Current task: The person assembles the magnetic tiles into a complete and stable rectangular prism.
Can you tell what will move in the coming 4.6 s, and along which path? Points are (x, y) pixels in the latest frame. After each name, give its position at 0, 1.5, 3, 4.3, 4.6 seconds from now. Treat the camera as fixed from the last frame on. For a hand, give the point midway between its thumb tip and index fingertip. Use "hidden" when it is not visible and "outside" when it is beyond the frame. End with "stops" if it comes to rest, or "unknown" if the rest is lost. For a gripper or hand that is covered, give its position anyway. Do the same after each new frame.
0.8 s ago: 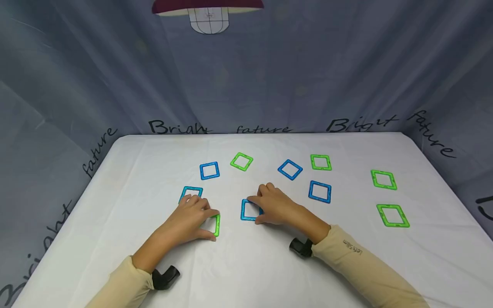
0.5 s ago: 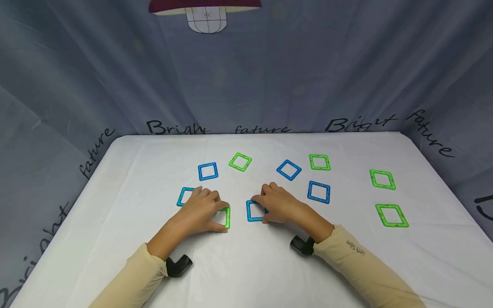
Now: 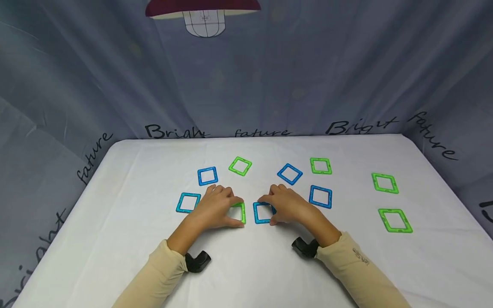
left hand: (249, 215) (256, 214) (244, 215) (205, 204) (203, 203)

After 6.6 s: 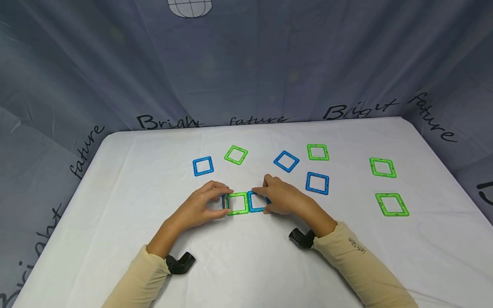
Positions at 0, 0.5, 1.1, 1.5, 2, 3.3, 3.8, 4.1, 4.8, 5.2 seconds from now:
blue square magnetic tile: (203, 166) (203, 166) (203, 166) (203, 166) (203, 166) (203, 167) (206, 169) (208, 171) (218, 177) (229, 177)
right hand: (264, 202) (264, 202) (264, 202) (264, 202) (262, 203) (208, 167) (211, 170) (214, 172) (226, 177) (237, 177)

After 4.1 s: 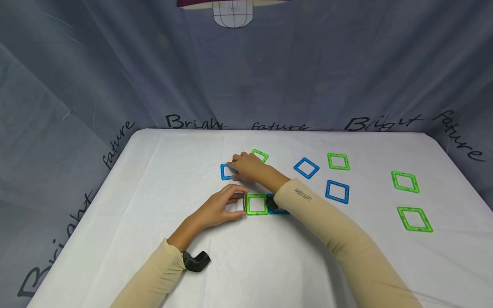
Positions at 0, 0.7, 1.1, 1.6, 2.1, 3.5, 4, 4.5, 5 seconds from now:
blue square magnetic tile: (230, 171) (240, 177) (251, 178) (255, 178) (257, 181) (256, 188) stops
right hand: (236, 172) (247, 178) (259, 179) (262, 178) (263, 179) (262, 187) stops

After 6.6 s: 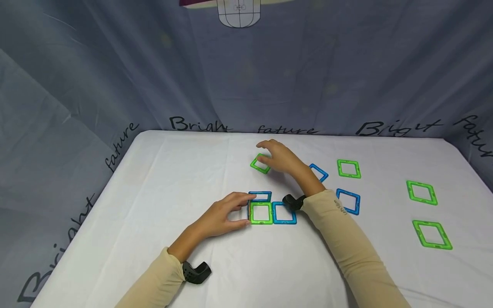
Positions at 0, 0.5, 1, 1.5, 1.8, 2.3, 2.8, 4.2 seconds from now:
green square magnetic tile: (262, 163) (262, 163) (262, 164) (263, 165) (263, 166) (265, 168) (268, 174) (280, 181)
right hand: (263, 153) (264, 157) (264, 163) (266, 165) (267, 166) (270, 168) (272, 174) (282, 181)

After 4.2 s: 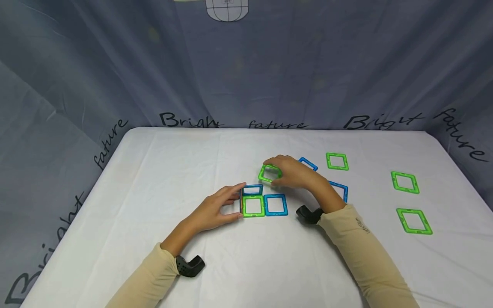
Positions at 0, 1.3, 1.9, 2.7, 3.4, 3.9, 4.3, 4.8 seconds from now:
green square magnetic tile: (270, 175) (262, 182) (253, 193) stops
right hand: (273, 175) (264, 185) (257, 195) (257, 200) (260, 203) (266, 198) (274, 182) (299, 159)

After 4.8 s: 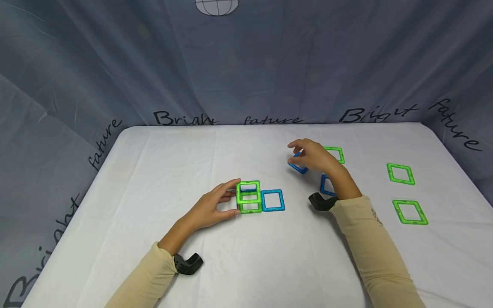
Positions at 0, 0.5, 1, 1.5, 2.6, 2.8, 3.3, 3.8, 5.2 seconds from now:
blue square magnetic tile: (300, 163) (300, 163) (300, 162) (299, 166) (295, 166) (294, 167) (286, 175) (269, 199) (251, 222)
right hand: (295, 154) (308, 155) (311, 157) (311, 161) (306, 162) (304, 162) (296, 167) (276, 191) (255, 213)

